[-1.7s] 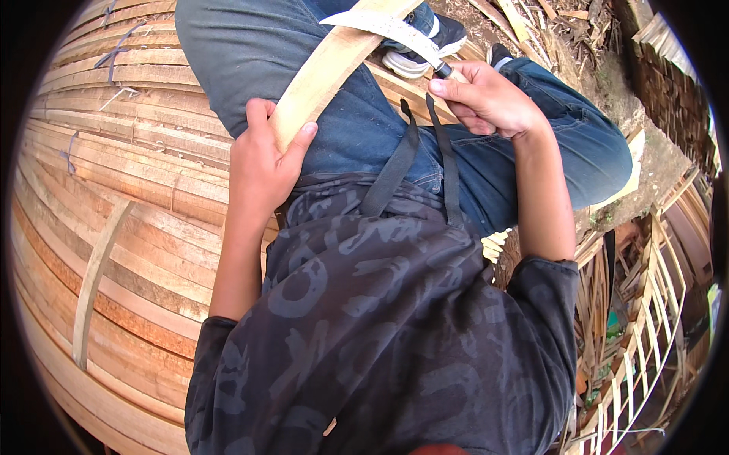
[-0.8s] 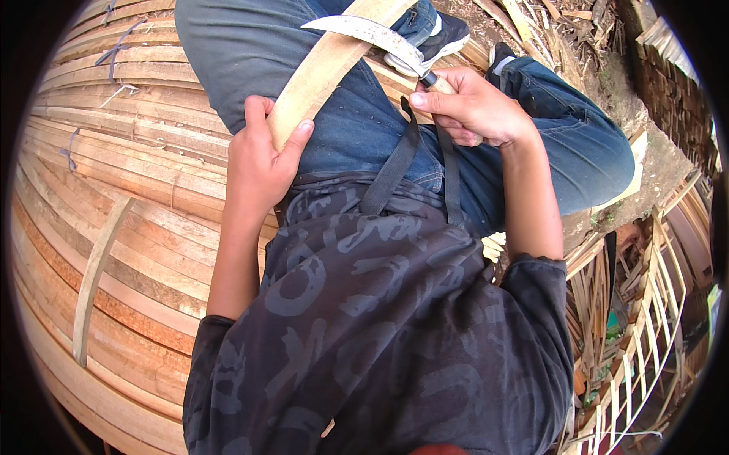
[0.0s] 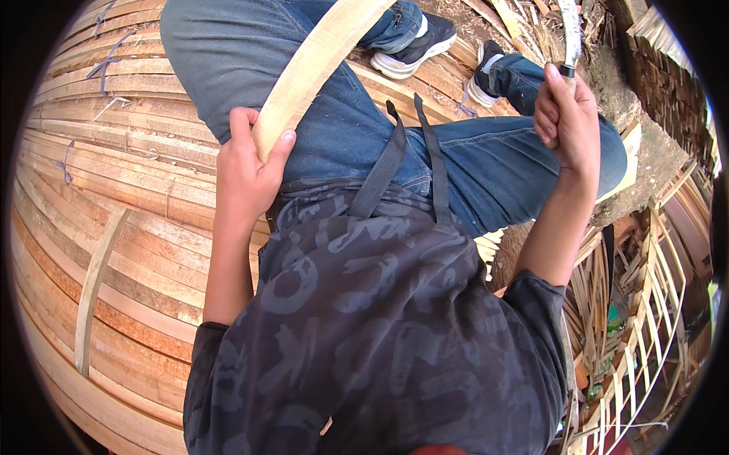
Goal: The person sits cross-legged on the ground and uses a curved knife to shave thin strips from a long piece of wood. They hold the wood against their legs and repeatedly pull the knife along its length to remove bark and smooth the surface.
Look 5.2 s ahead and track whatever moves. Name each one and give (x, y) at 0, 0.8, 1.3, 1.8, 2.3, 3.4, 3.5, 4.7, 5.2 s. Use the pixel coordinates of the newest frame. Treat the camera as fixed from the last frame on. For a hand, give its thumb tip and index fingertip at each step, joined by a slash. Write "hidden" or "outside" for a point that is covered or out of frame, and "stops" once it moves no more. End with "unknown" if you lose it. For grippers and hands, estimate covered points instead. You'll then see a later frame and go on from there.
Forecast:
long pale wooden slat: (338, 33) (334, 38) (333, 39) (353, 18) (400, 26) (377, 38) (377, 36) (424, 46) (395, 46)
curved knife with wooden handle: (572, 34) (604, 20) (360, 27) (406, 22) (617, 41) (575, 27) (446, 33) (549, 22) (421, 38)
left hand: (288, 131)/(261, 123) (291, 130)/(260, 120) (292, 130)/(260, 123) (313, 115)/(286, 104) (336, 142)/(302, 126) (329, 148)/(298, 133) (332, 146)/(300, 129) (379, 130)/(343, 98) (357, 138)/(320, 113)
right hand: (541, 63)/(543, 82) (568, 43)/(569, 62) (402, 76)/(411, 54) (434, 79)/(449, 51) (602, 61)/(607, 75) (564, 62)/(581, 82) (492, 72)/(520, 81) (559, 45)/(566, 54) (459, 72)/(479, 76)

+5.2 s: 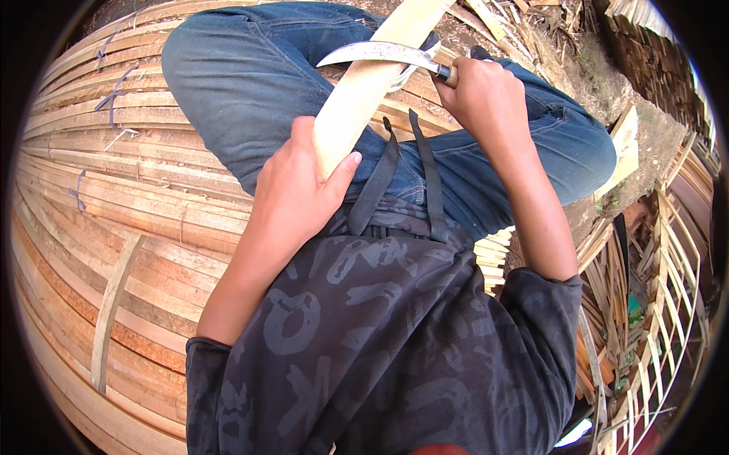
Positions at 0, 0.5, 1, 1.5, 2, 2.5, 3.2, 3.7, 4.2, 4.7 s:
long pale wooden slat: (378, 64) (391, 58) (392, 59) (392, 64) (359, 54) (357, 54) (368, 53) (351, 61) (363, 67) (385, 90)
curved knife with wooden handle: (403, 53) (495, 14) (479, 39) (594, 50) (466, 15) (445, 19) (472, 8) (455, 20) (408, 55) (419, 72)
left hand: (352, 153)/(317, 133) (363, 146)/(329, 126) (355, 154)/(320, 129) (342, 178)/(311, 148) (327, 154)/(300, 127) (325, 163)/(294, 137) (347, 148)/(311, 125) (316, 157)/(290, 122) (320, 164)/(297, 131) (323, 191)/(304, 148)
right hand: (442, 81)/(463, 82) (507, 40)/(521, 47) (461, 52)/(482, 74) (576, 51)/(585, 69) (473, 27)/(486, 33) (436, 53)/(462, 76) (488, 31)/(501, 34) (450, 52)/(475, 73) (432, 100)/(467, 125) (463, 116)/(473, 123)

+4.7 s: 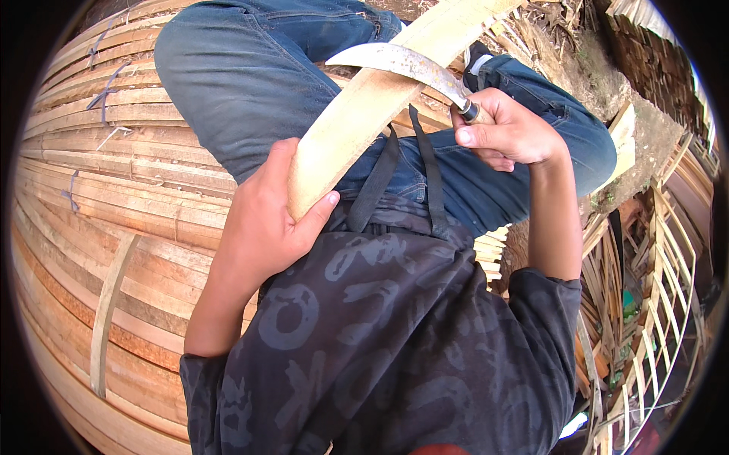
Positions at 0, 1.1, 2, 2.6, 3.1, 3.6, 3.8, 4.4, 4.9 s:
long pale wooden slat: (387, 86) (371, 76) (387, 74) (384, 70) (392, 71) (410, 41) (387, 28) (354, 28) (328, 25)
curved knife with wooden handle: (421, 68) (415, 66) (585, 46) (392, 98) (438, 47) (435, 34) (423, 14) outside (359, 40)
left hand: (323, 191)/(303, 147) (315, 181)/(295, 137) (304, 194)/(295, 146) (302, 192)/(285, 148) (300, 194)/(292, 157) (306, 182)/(293, 145) (307, 174)/(293, 142) (303, 166)/(292, 145) (288, 184)/(266, 163)
right hand: (467, 115)/(477, 121) (437, 133)/(446, 139) (539, 71)/(546, 87) (410, 157)/(431, 163) (451, 100)/(461, 107) (450, 71)/(464, 64) (449, 50)/(459, 42) outside (400, 65)/(420, 62)

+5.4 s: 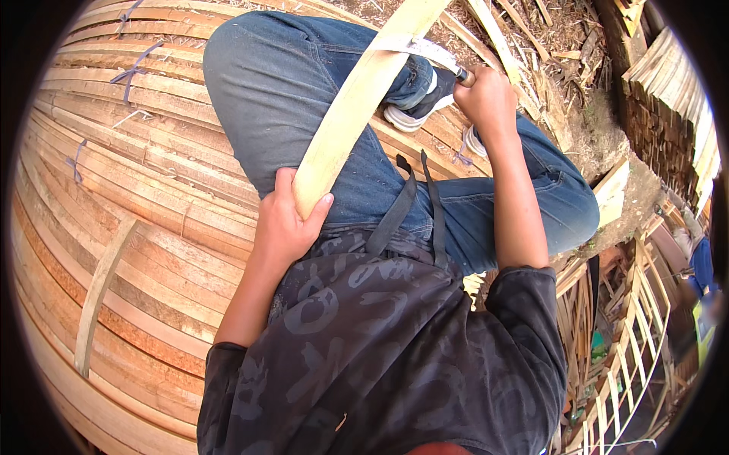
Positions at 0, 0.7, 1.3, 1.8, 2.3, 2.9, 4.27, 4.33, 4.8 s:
long pale wooden slat: (376, 71) (371, 67) (383, 66) (420, 74) (419, 86) (424, 75) (432, 71) stops
curved knife with wooden handle: (431, 52) (435, 31) (417, 87) (493, 72) (436, 108) (480, 96) (423, 122) (433, 122) (471, 106)
left hand: (325, 199)/(299, 181) (332, 188)/(301, 181) (324, 202)/(297, 185) (289, 218)/(270, 193) (291, 212)/(272, 189) (293, 208)/(272, 186) stops
right hand: (462, 80)/(467, 81) (460, 45)/(468, 51) (412, 133)/(433, 146) (490, 109)/(473, 117) (447, 156)/(442, 154) (488, 141)/(467, 140) (449, 164)/(442, 152) (456, 165)/(447, 153) (491, 148)/(474, 134)

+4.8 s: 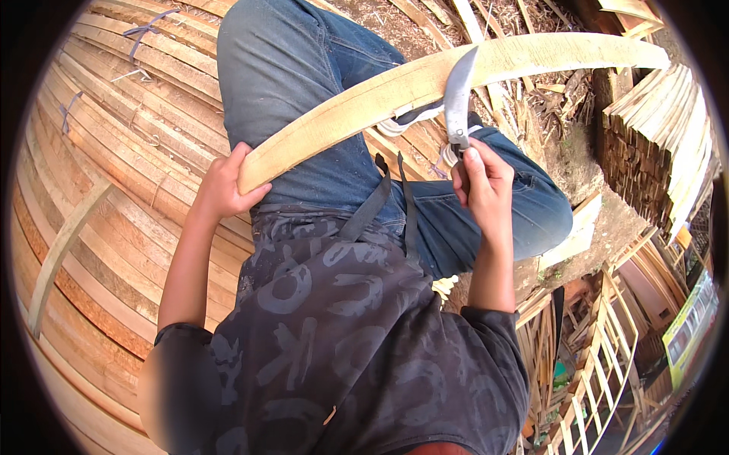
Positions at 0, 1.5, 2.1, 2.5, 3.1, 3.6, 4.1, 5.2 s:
long pale wooden slat: (428, 77) (379, 67) (379, 79) (344, 66) (345, 66) (346, 68) (358, 61) (353, 62)
curved knife with wooden handle: (457, 107) (463, 104) (358, 130) (335, 106) (372, 77) (351, 94) (504, 47) (466, 51)
left hand: (267, 185)/(251, 159) (277, 216)/(241, 189) (277, 211)/(276, 185) (288, 171)/(278, 152) (291, 168)/(283, 149) stops
right hand: (472, 147)/(457, 134) (450, 149)/(460, 130) (374, 165)/(384, 156) (352, 139)/(373, 139) (377, 108)/(405, 121) (361, 114)/(400, 123) (497, 63)/(503, 94) (463, 71)/(480, 102)

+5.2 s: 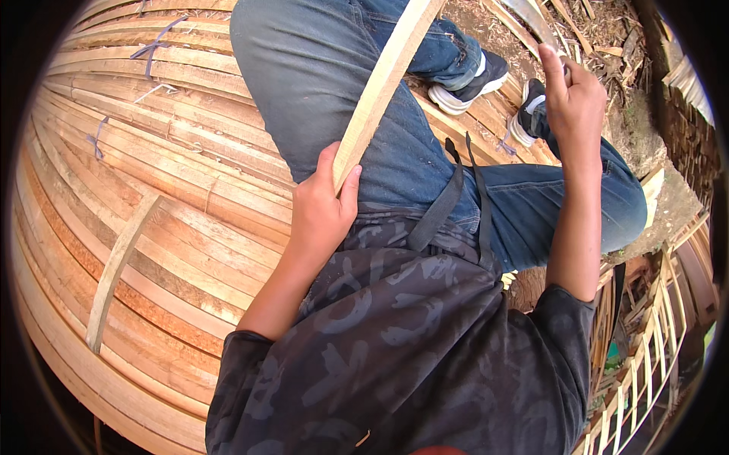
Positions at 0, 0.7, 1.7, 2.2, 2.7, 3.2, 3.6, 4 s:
long pale wooden slat: (406, 39) (426, 33) outside outside outside outside outside outside
curved knife with wooden handle: (535, 23) (584, 4) outside outside hidden outside hidden (421, 11)
left hand: (356, 166)/(343, 143) (360, 164)/(348, 141) (360, 160)/(346, 136) (357, 163)/(343, 137) (340, 178)/(327, 154) (309, 201)/(300, 184) (311, 194)/(302, 179) (313, 196)/(303, 181)
right hand: (537, 48)/(555, 82) (578, 19)/(589, 58) outside/(568, 15) outside/(532, 27) unknown

